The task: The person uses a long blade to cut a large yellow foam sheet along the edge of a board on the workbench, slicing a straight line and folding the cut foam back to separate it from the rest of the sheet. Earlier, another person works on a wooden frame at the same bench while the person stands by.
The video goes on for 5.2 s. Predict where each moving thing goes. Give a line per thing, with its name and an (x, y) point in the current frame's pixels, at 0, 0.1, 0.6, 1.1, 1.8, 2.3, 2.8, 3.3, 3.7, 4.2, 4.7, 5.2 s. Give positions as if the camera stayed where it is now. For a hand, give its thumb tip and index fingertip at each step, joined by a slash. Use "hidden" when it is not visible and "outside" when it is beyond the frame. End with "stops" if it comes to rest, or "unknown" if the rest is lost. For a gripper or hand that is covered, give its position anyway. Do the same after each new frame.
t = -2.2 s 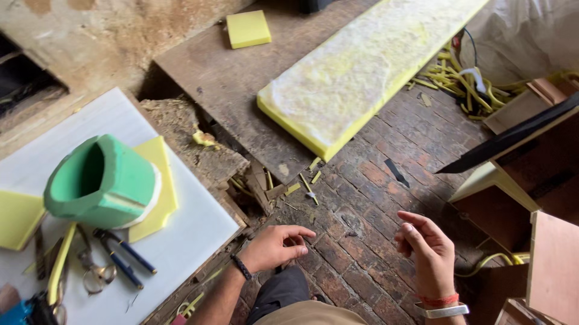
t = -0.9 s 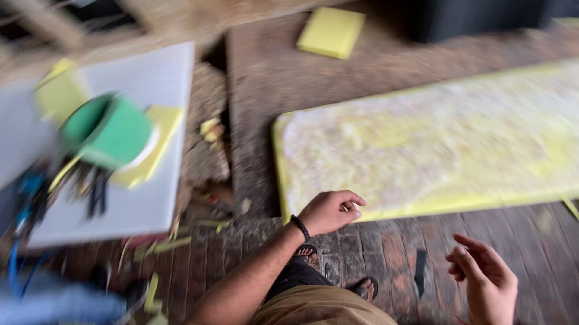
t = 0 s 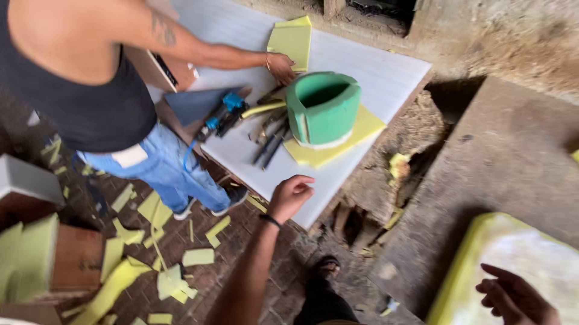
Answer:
long metal blade: (270, 94) (270, 94) (270, 94) (270, 94) (270, 94) (270, 94) (250, 92) (452, 193) outside hidden hidden hidden
left hand: (310, 188)/(310, 180) (305, 169)/(305, 163) (269, 107)/(270, 105) (261, 112)/(258, 112) (252, 98)/(249, 101) (264, 108)/(261, 109) (283, 127)/(277, 119) (471, 294)/(454, 279) outside outside unknown
right hand: (490, 282)/(486, 270) (447, 260)/(443, 247) (364, 213)/(365, 205) (377, 246)/(379, 237) (380, 235)/(384, 228) (335, 189)/(337, 181) (332, 177)/(331, 162) (463, 308)/(449, 297) outside unknown

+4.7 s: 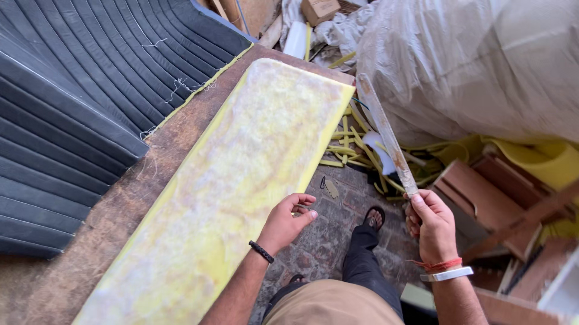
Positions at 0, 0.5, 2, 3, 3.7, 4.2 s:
long metal blade: (388, 137) (353, 46) (305, 57) (272, 56) (339, 78) (345, 73)
large yellow foam sheet: (217, 199) (217, 199) (262, 158) (266, 148) (264, 154) (266, 147)
left hand: (315, 215)/(313, 201) (310, 118)/(296, 116) (286, 53)/(265, 45) (279, 53)/(278, 52) (278, 50)/(265, 48) (340, 82)/(320, 73)
right hand: (416, 197)/(408, 199) (391, 70)/(387, 76) (337, 51)/(338, 53) (304, 57)/(298, 55) (354, 79)/(344, 74) (360, 74)/(353, 68)

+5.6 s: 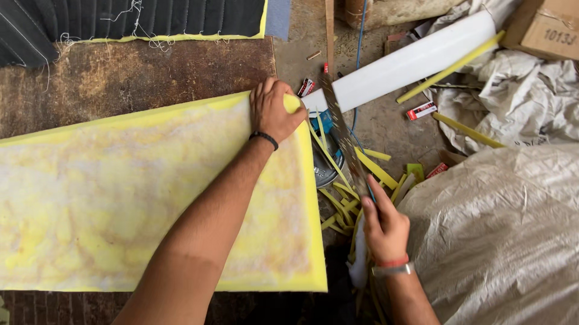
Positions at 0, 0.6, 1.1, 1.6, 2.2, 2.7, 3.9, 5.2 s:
long metal blade: (345, 135) (318, 193) (320, 222) (314, 261) (306, 310) (312, 264) (376, 255) (279, 165)
large yellow foam sheet: (149, 203) (145, 191) (141, 205) (140, 225) (120, 239) (135, 219) (121, 203) (105, 187)
left hand: (300, 106)/(289, 94) (279, 107)/(273, 103) (281, 220)/(271, 184) (280, 230)/(272, 196) (267, 315)/(277, 256) (283, 265)/(284, 217) (316, 185)/(307, 177) (264, 156)/(265, 148)
right hand: (365, 202)/(372, 180) (323, 210)/(321, 186) (323, 243)/(324, 223) outside/(315, 310) (311, 313)/(320, 296) (311, 290)/(320, 273) outside/(377, 312) (275, 218)/(266, 214)

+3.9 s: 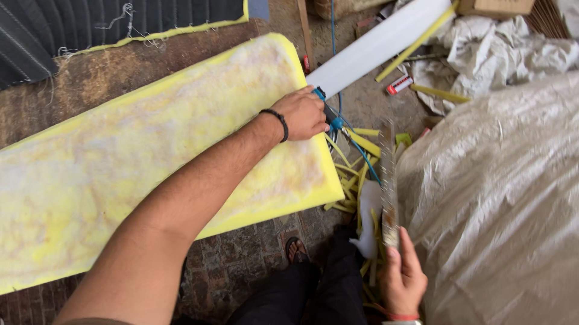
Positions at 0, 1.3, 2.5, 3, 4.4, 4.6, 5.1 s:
long metal blade: (389, 185) (291, 115) hidden hidden (307, 237) (301, 260) (309, 239)
large yellow foam sheet: (154, 167) (138, 151) (126, 155) (136, 166) (116, 180) (113, 180) (95, 188)
left hand: (326, 128)/(316, 126) (275, 110)/(275, 105) (268, 118)/(271, 104) (262, 126)/(264, 112) (255, 140)/(253, 129) (254, 135)/(252, 124) (239, 140)/(240, 131)
right hand: (391, 253)/(400, 235) (295, 161)/(286, 159) (286, 124)/(282, 103) (309, 242)/(304, 215) (312, 262)/(304, 239) (310, 288)/(308, 259) (336, 287)/(338, 259)

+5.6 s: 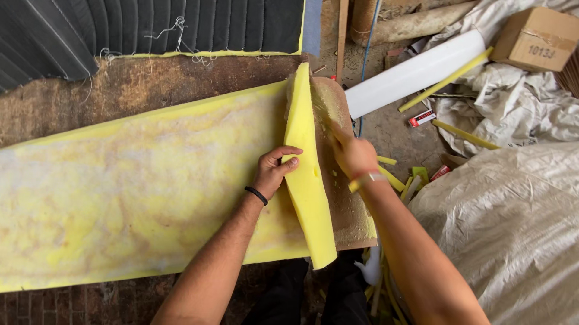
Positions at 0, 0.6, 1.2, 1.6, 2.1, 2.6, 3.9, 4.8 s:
long metal blade: (326, 117) (360, 175) (391, 229) (370, 239) (344, 252) (319, 265) (312, 296) hidden
large yellow foam sheet: (158, 190) (149, 196) (132, 206) (133, 201) (112, 204) (122, 207) (120, 207) (110, 206)
left hand: (301, 158)/(303, 151) (296, 163)/(296, 154) (290, 161)/(290, 155) (272, 160)/(267, 155) (273, 161)/(267, 153) (249, 174)/(245, 171) (246, 174)/(240, 170) (227, 174)/(220, 171)
right hand: (329, 135)/(327, 118) (334, 290)/(334, 262) (393, 299)/(405, 288) (302, 131)/(294, 107) (315, 270)/(315, 243) (318, 293)/(323, 267) outside/(325, 321) (278, 140)/(264, 115)

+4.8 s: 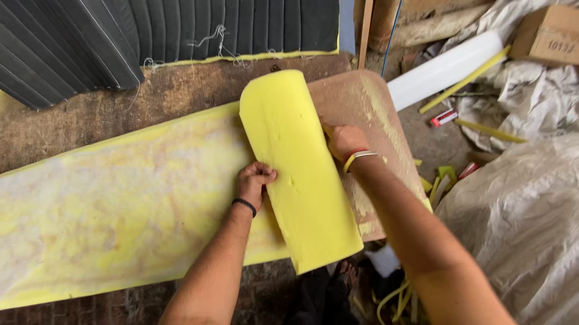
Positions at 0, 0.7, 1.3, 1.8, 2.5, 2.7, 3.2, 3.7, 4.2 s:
long metal blade: hidden (365, 301) (313, 122) (338, 169) (378, 243) (316, 140) (315, 200) (356, 307) (262, 155)
large yellow foam sheet: (167, 203) (162, 211) (143, 219) (132, 218) (124, 225) (133, 219) (126, 217) (109, 229) (117, 219)
left hand: (276, 169)/(269, 166) (268, 172)/(261, 169) (239, 178)/(229, 179) (238, 181)/(227, 182) (219, 187)/(210, 186) (215, 189)/(205, 189) (212, 189)/(200, 189) (206, 184)/(194, 185) (213, 181)/(205, 182)
right hand: (330, 130)/(315, 107) outside (330, 153)/(327, 132) (344, 262)/(339, 231) (380, 309)/(389, 282) (326, 177)/(331, 150) (328, 225)/(321, 193) outside (273, 204)/(280, 199)

